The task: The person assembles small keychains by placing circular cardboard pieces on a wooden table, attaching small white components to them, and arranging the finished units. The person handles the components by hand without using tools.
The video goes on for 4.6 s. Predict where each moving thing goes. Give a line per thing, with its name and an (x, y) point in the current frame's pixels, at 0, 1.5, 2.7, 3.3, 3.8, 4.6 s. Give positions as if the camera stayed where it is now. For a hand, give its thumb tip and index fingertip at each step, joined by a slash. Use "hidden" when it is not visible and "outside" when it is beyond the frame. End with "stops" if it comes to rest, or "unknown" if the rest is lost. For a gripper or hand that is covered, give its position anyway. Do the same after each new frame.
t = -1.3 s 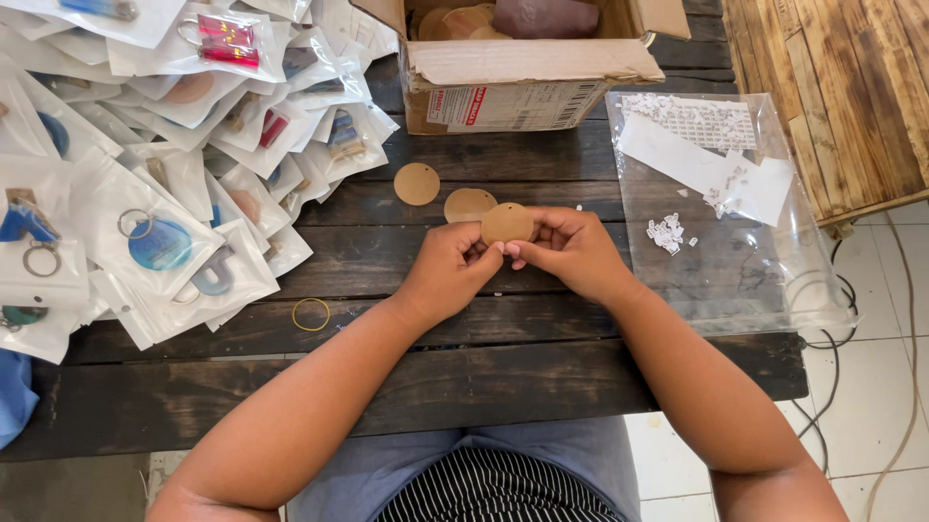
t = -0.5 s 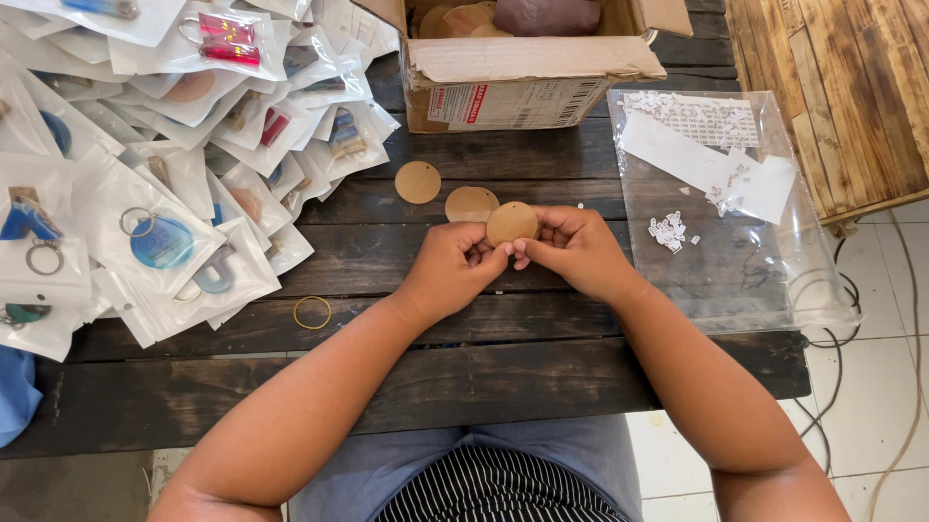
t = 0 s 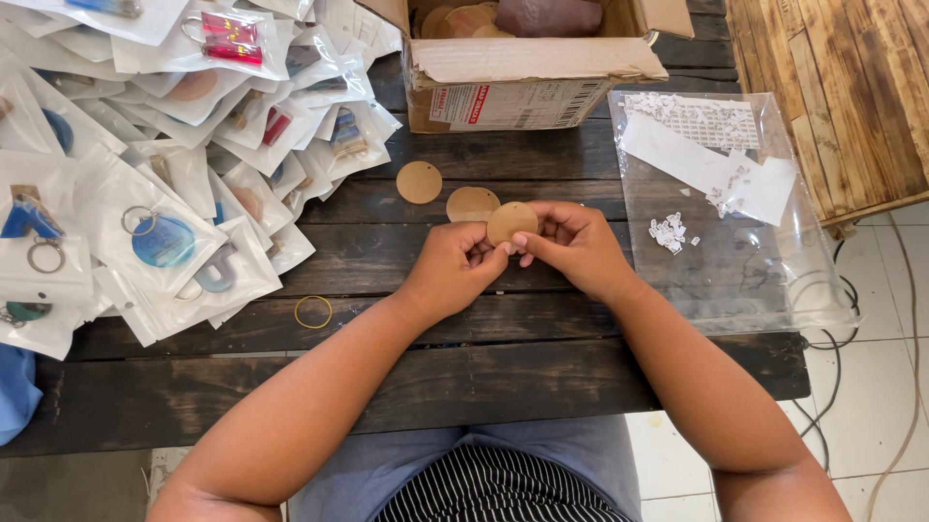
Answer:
round brown cardboard disc: (512, 223) (516, 223) (546, 168) (538, 169) stops
round brown cardboard disc: (472, 206) (472, 206) (473, 208) (508, 259) (514, 264) (512, 265)
left hand: (506, 243)/(490, 266) (495, 233)/(493, 265) (482, 234)/(457, 191) (526, 290)/(509, 228) (523, 307)/(514, 236) (517, 294)/(507, 243)
right hand: (518, 240)/(511, 212) (513, 247)/(510, 215) (564, 183)/(570, 156) (571, 183)/(575, 151) (569, 185)/(571, 162) (574, 185)/(575, 161)

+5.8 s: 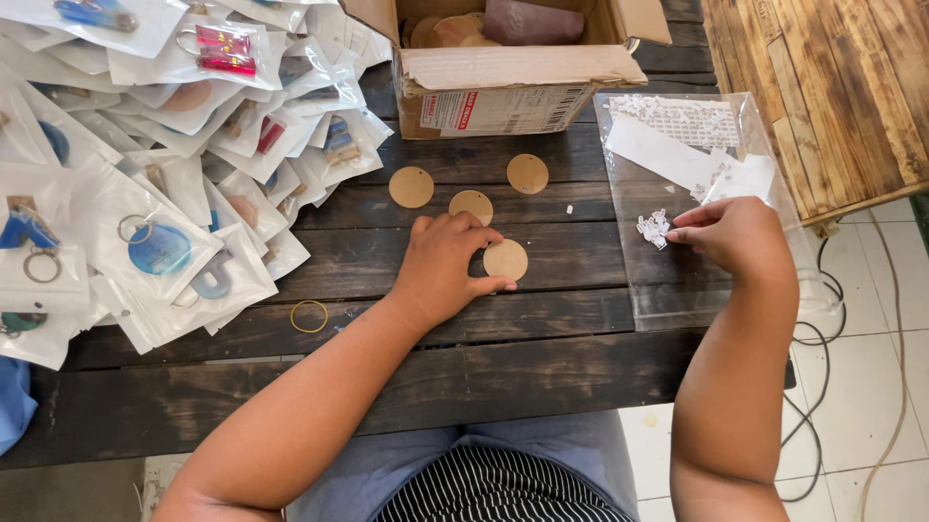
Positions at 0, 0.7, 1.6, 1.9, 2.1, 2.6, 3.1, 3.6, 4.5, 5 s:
tiny white sticker piece: hidden (672, 237) (665, 212) (571, 211) (526, 230) (514, 245) stops
left hand: (516, 289)/(498, 243) (516, 288)/(500, 243) (514, 288)/(500, 243) (512, 283)/(499, 236) (513, 274)/(499, 234) (513, 250)/(509, 243) (516, 254)/(510, 245) (515, 252)/(511, 242) (511, 255)/(508, 245) (508, 256)/(507, 248)
right hand: (668, 238)/(676, 230) (678, 241)/(676, 235) (678, 225)/(675, 224) (578, 215)/(576, 201) (535, 230)/(531, 218) (521, 249)/(518, 238) (520, 247)/(518, 235) (517, 249)/(515, 240) (522, 249)/(525, 226) (524, 254)/(524, 228)

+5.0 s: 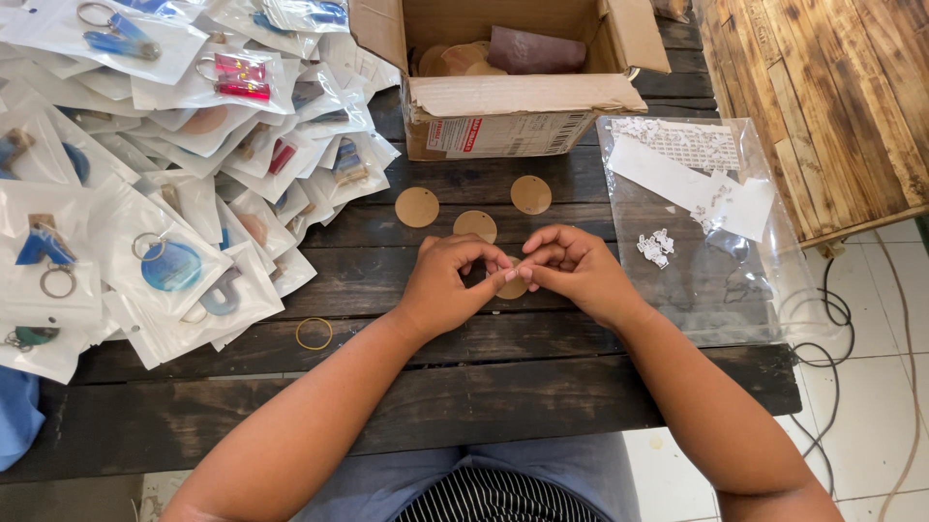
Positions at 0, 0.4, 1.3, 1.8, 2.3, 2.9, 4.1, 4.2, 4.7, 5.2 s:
tiny white sticker piece: (515, 270) (516, 275) (514, 282) (518, 279) (522, 274) (517, 271) (506, 254) (506, 253) (511, 257) (519, 256)
left hand: (510, 276)/(509, 267) (510, 282)/(509, 274) (512, 287)/(506, 281) (511, 285)/(508, 277) (513, 280)/(514, 273) (509, 267)/(511, 265) (503, 257)/(503, 250) (504, 257)/(504, 249) (507, 261)/(507, 254) (511, 266)/(514, 256)
right hand: (526, 273)/(527, 248) (527, 279)/(525, 255) (519, 290)/(521, 265) (520, 284)/(527, 261) (523, 278)/(534, 253) (523, 275)/(533, 252) (562, 227)/(559, 212) (550, 232)/(546, 224) (518, 267)/(517, 253) (523, 260)/(528, 254)

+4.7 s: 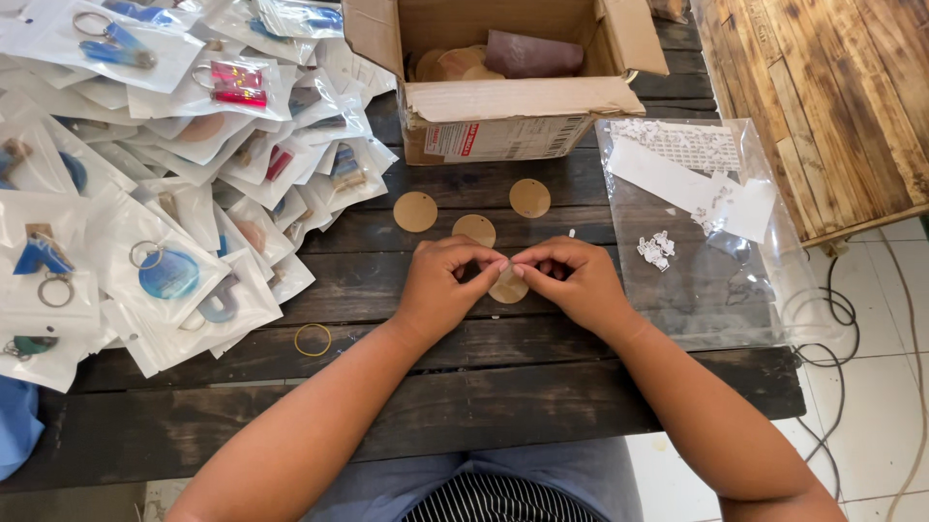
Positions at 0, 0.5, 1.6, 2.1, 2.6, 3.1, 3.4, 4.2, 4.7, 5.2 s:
round brown cardboard disc: (508, 284) (508, 284) (508, 284) (508, 284) (507, 281) (504, 256) (515, 262) (506, 250) stops
left hand: (505, 266)/(505, 259) (509, 271)/(512, 261) (509, 305)/(493, 254) (513, 309)/(495, 255) (508, 305)/(503, 258) (499, 262)/(512, 269) (505, 266)/(517, 282) (496, 257)/(508, 265) stops
right hand: (516, 272)/(516, 258) (522, 265)/(526, 259) (534, 247)/(533, 240) (535, 248)/(534, 244) (531, 252)/(530, 249) (558, 239)/(556, 234) (545, 247)/(544, 242) (553, 233)/(553, 232) (639, 220)/(647, 223) (640, 231)/(644, 230)

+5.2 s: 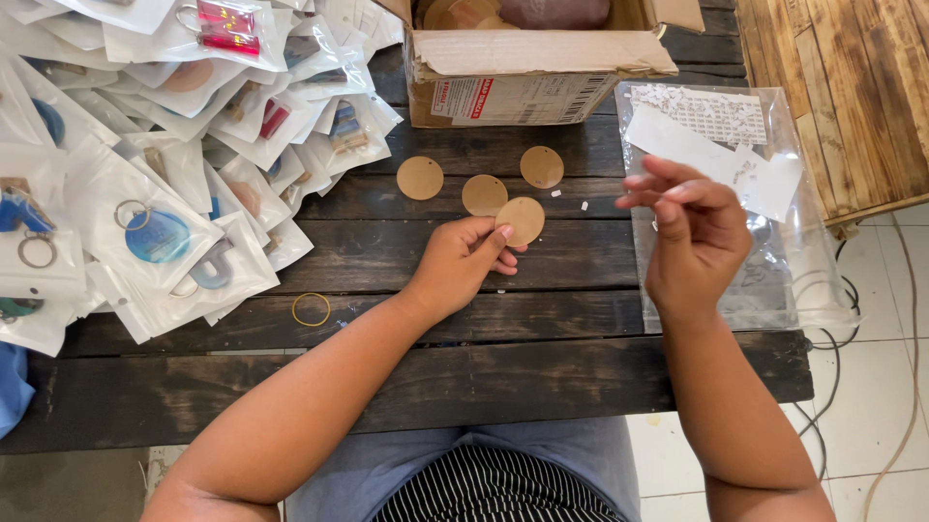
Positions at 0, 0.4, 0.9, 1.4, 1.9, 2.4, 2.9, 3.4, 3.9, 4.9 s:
right hand: (666, 201)/(671, 200) (606, 237)/(613, 234) (561, 217)/(562, 210) (541, 219)/(540, 215) (529, 243)/(531, 233) (527, 240)/(528, 231) stops

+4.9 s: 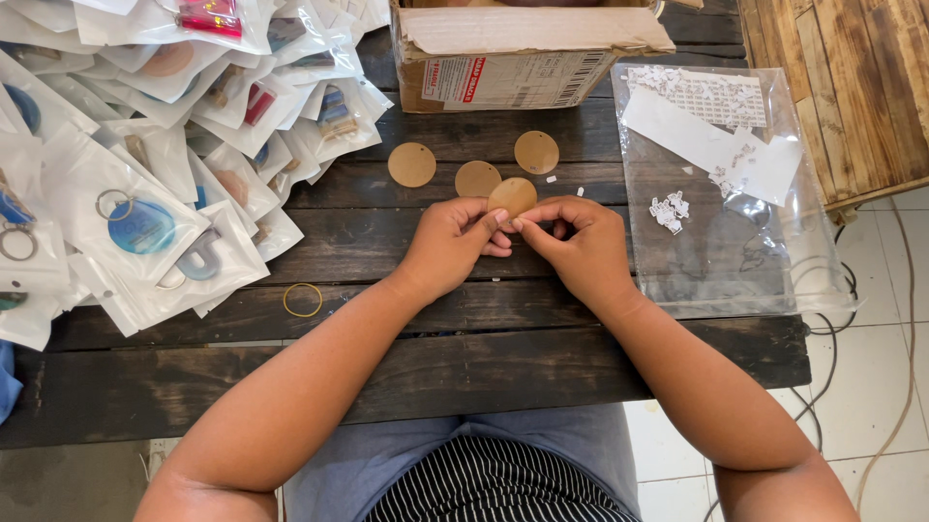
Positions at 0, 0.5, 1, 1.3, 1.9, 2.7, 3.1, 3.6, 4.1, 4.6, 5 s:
round brown cardboard disc: (511, 202) (512, 204) (510, 202) (507, 200) (511, 208) (507, 203) (508, 212) (505, 195) (504, 192) (556, 152) (553, 146)
left hand: (500, 211)/(511, 214) (501, 214)/(513, 217) (508, 225)/(513, 218) (499, 219)/(511, 217) (504, 224)/(513, 227) (504, 219)/(510, 222) (508, 232)/(511, 231) (494, 216)/(505, 205) (489, 212)/(497, 191) (482, 202)/(489, 178) (491, 215)/(482, 162)
right hand: (519, 225)/(522, 216) (520, 227)/(522, 218) (522, 223)/(522, 215) (525, 217)/(523, 209) (524, 232)/(534, 220) (523, 229)/(536, 212) (526, 225)/(525, 194) (547, 199)/(548, 183) (595, 174)/(583, 151) (570, 161)/(588, 146) (605, 166)/(589, 141)

